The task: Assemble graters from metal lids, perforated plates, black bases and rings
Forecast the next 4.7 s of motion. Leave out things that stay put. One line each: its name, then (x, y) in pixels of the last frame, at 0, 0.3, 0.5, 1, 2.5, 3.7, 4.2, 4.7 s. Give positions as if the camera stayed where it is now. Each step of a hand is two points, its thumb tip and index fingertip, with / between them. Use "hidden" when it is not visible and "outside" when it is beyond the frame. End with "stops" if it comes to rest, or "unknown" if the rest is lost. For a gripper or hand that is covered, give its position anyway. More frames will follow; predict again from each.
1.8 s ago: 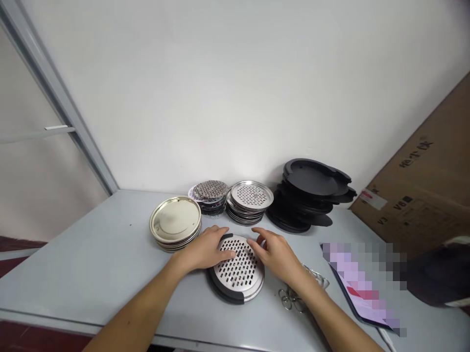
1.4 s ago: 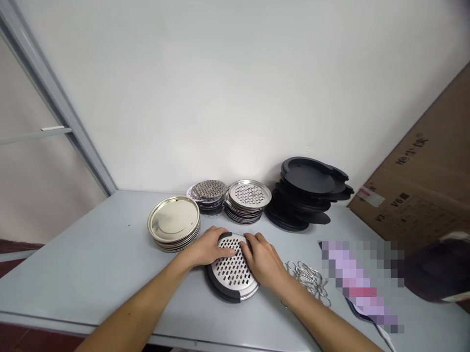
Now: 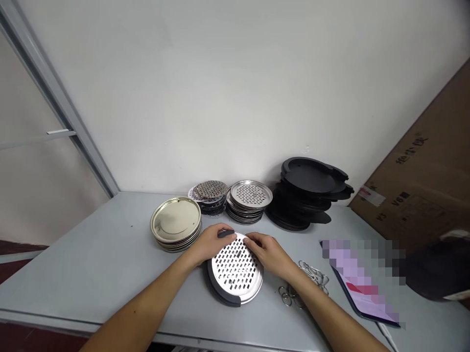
rimmed perforated metal lid: (237, 267) (237, 263) (237, 263) (239, 265) (249, 237) (251, 246) (282, 223) (304, 204)
plain silver metal lid: hidden hidden hidden hidden (242, 243) (242, 243) (229, 233) (232, 228)
left hand: (238, 235)/(237, 233) (233, 222)/(236, 229) (234, 223)/(236, 229) (236, 227)/(238, 231) (229, 218)/(255, 228) (238, 231)/(251, 218) (209, 204)/(234, 210) (219, 223)/(222, 220)
right hand: (246, 239)/(241, 243) (248, 241)/(243, 241) (248, 239)/(242, 238) (246, 243)/(245, 241) (241, 248)/(249, 215) (244, 268)/(250, 214) (308, 211)/(279, 199) (313, 209)/(309, 212)

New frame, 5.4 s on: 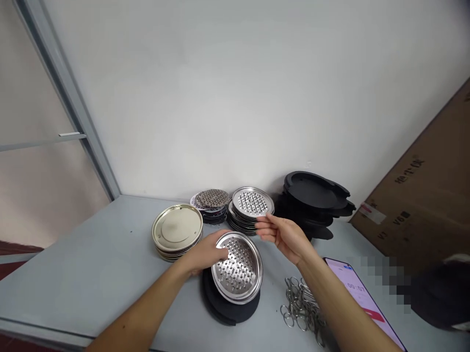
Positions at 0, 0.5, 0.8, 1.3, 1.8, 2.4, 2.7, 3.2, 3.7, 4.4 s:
flat perforated metal plate: (236, 267) (238, 279) (239, 284) (239, 286) (238, 284) (239, 285) (239, 286) (242, 278) (241, 264) (209, 194)
plain silver metal lid: (236, 270) (239, 283) (240, 286) (240, 288) (239, 286) (240, 287) (241, 289) (241, 287) (244, 290) (249, 294)
left hand: (227, 256)/(239, 235) (229, 245)/(233, 246) (230, 249)/(235, 248) (231, 251)/(232, 256) (231, 250)/(232, 255) (230, 246)/(237, 249) (231, 247)/(239, 249) (230, 243)/(238, 247) (239, 262)/(243, 240) (210, 193)/(199, 185)
right hand: (264, 215)/(258, 220) (252, 252)/(245, 251) (249, 258)/(241, 253) (248, 258)/(239, 255) (246, 259)/(238, 255) (245, 255)/(239, 254) (245, 256)/(239, 258) (252, 249)/(248, 252) (257, 239)/(254, 239) (259, 262)/(254, 256)

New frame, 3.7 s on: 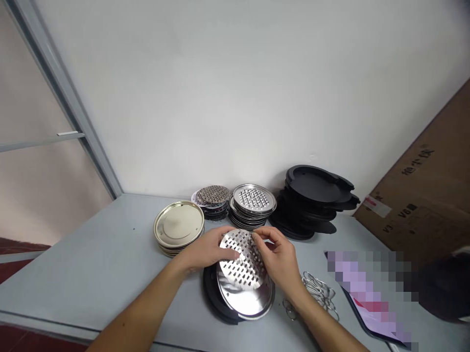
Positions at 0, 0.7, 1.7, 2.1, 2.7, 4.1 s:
black plastic base: (230, 289) (230, 289) (219, 267) (229, 252) (264, 257) (284, 260)
flat perforated metal plate: (242, 259) (209, 191) (213, 193) stops
plain silver metal lid: (245, 285) (250, 288) (279, 249) (242, 278) (239, 289) (236, 290)
left hand: (240, 258)/(244, 236) (210, 189)/(199, 182) (218, 256)/(219, 262) (234, 248)/(243, 255) (242, 235)/(239, 237) (225, 253)/(230, 254)
right hand: (257, 234)/(255, 234) (260, 257)/(256, 251) (287, 235)/(279, 239) (258, 250)/(252, 252) (275, 230)/(269, 240) (282, 228)/(283, 232)

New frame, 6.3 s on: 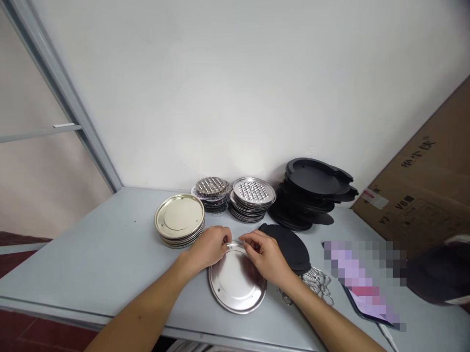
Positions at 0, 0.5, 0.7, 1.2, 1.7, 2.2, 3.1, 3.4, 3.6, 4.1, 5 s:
flat perforated metal plate: (212, 186) (212, 186) (212, 186) (212, 186) (210, 186) (210, 185) (248, 245) (238, 270) stops
left hand: (223, 245)/(231, 246) (234, 245)/(233, 239) (236, 244)/(235, 242) (233, 244)/(234, 245) (234, 244)/(234, 244) (234, 243)/(234, 243) (228, 240)/(233, 245) (227, 237)/(233, 240) (230, 241)/(233, 239) (227, 277)/(232, 248) (222, 290)/(238, 246)
right hand: (246, 242)/(238, 241) (246, 242)/(238, 242) (245, 242)/(237, 244) (238, 221)/(232, 221) (208, 194)/(209, 189) (211, 191)/(211, 191) (268, 268)/(266, 266) (256, 293)/(254, 299) (254, 286)/(250, 289) (243, 258)/(239, 258) (245, 256)/(240, 257)

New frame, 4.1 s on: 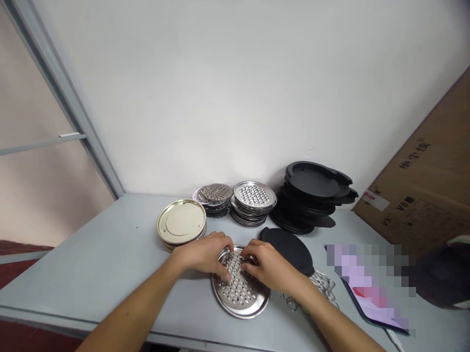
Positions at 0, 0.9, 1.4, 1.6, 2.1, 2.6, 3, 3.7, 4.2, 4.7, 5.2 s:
flat perforated metal plate: (239, 280) (240, 276) (239, 272) (241, 269) (241, 273) (241, 275) (244, 278) (241, 277) stops
left hand: (230, 283)/(234, 254) (226, 296)/(241, 251) (228, 293)/(244, 245) (230, 290)/(243, 242) (238, 265)/(242, 237) (246, 280)/(246, 257) (254, 303)/(263, 273) (224, 241)/(233, 237) (226, 251)/(234, 249) (224, 252)/(234, 256) (222, 252)/(233, 255)
right hand: (246, 263)/(242, 264) (248, 261)/(243, 262) (248, 257)/(238, 251) (251, 254)/(239, 247) (251, 258)/(239, 247) (259, 249)/(246, 246) (258, 250)/(255, 256) (251, 248)/(243, 244) (236, 274)/(229, 265) (239, 274)/(231, 255) (240, 273)/(232, 257)

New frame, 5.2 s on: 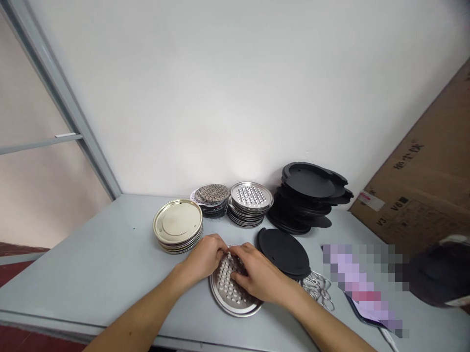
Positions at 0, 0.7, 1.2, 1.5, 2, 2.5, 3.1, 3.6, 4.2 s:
right hand: (236, 273)/(229, 257) (236, 275)/(230, 258) (235, 275)/(230, 260) (235, 275)/(229, 259) (235, 276)/(228, 253) (247, 260)/(241, 257) (246, 264)/(238, 260) (248, 265)/(239, 260) (252, 258)/(239, 258)

